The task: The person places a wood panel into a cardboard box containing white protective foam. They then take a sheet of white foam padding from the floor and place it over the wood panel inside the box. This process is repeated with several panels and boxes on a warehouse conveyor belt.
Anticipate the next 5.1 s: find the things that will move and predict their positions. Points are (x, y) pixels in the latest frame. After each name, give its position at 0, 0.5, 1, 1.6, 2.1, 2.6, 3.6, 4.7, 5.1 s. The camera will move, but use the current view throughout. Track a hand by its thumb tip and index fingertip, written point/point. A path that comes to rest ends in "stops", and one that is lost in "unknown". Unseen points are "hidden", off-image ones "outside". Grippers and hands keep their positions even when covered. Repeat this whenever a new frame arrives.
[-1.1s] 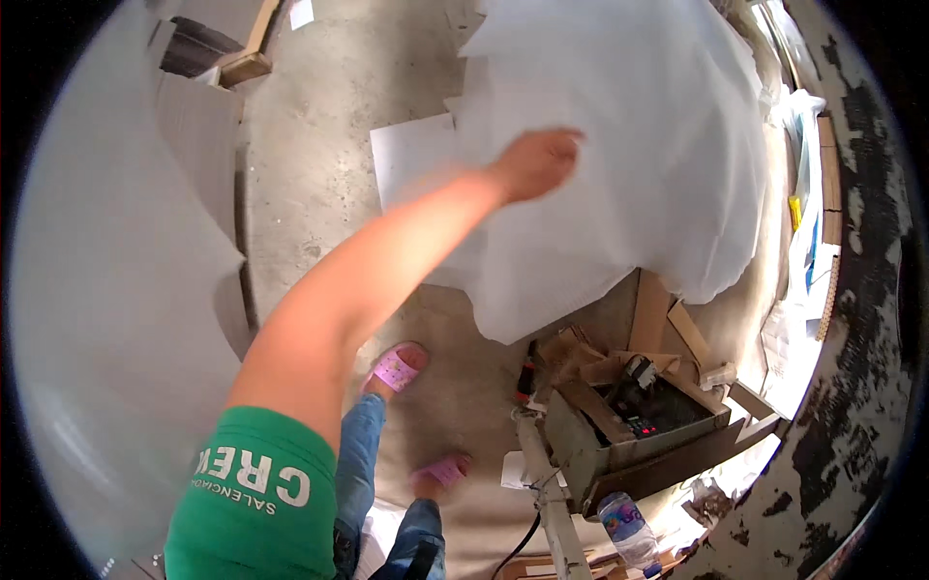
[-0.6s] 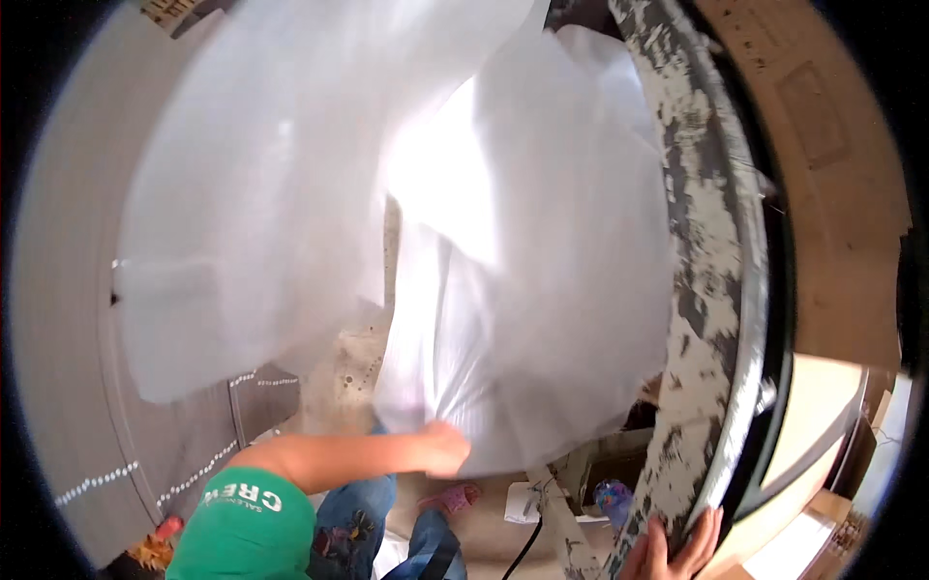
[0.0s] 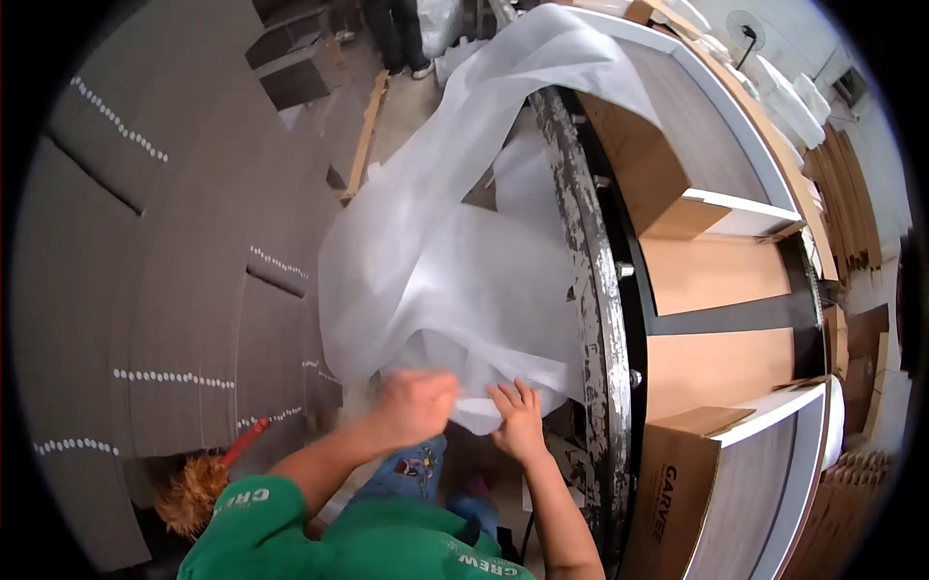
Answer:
white foam sheet: (472, 326) (451, 237) (435, 291) (365, 340) (493, 475) outside (694, 553) (689, 541) (678, 487)
left hand: (436, 383)/(441, 389) (375, 157)/(384, 78) (349, 248)/(378, 239) outside (412, 21)/(431, 22) unknown
right hand: (494, 422)/(497, 390) (561, 298)/(561, 278) (428, 393)/(419, 386) (474, 441)/(475, 426) outside outside outside outside outside

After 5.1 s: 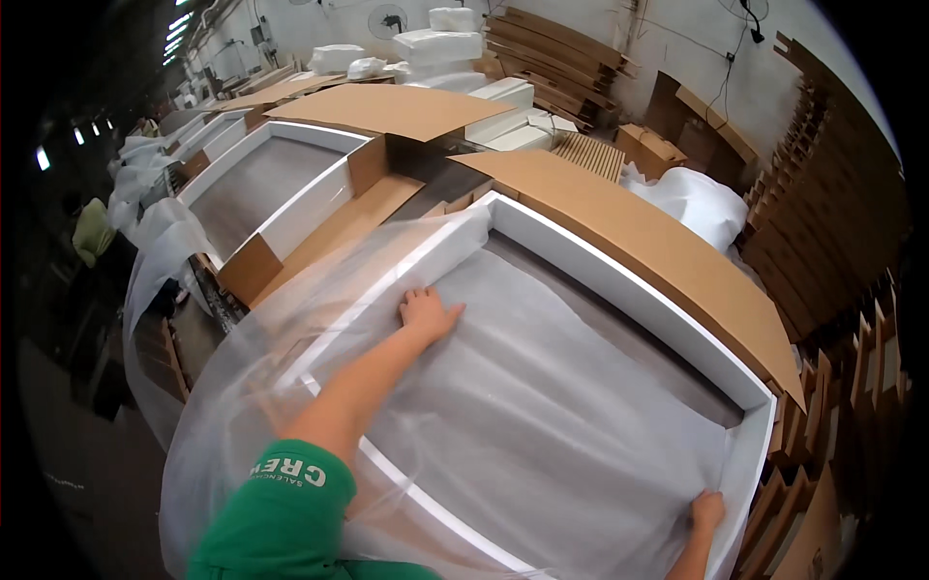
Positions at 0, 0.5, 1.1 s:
white foam sheet: (472, 428) (473, 431) (578, 475)
left hand: (461, 308)/(428, 294) (466, 306)/(429, 290) (465, 298)/(450, 298)
right hand: (705, 492)/(711, 500) (702, 496)/(706, 500) (706, 564)/(711, 552)

